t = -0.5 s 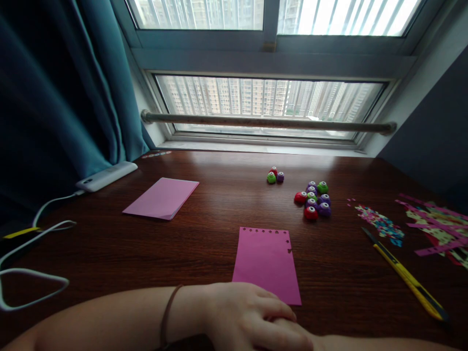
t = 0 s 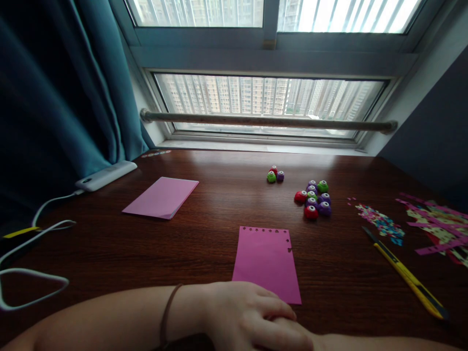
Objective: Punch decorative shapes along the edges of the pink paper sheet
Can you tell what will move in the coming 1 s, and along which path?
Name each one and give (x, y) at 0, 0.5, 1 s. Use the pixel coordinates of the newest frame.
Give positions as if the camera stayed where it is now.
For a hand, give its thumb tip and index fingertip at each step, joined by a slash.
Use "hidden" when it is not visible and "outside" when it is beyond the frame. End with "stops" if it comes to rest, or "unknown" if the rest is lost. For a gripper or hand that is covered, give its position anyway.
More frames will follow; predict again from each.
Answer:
left hand: outside outside/(294, 350) (279, 308)/(279, 236)

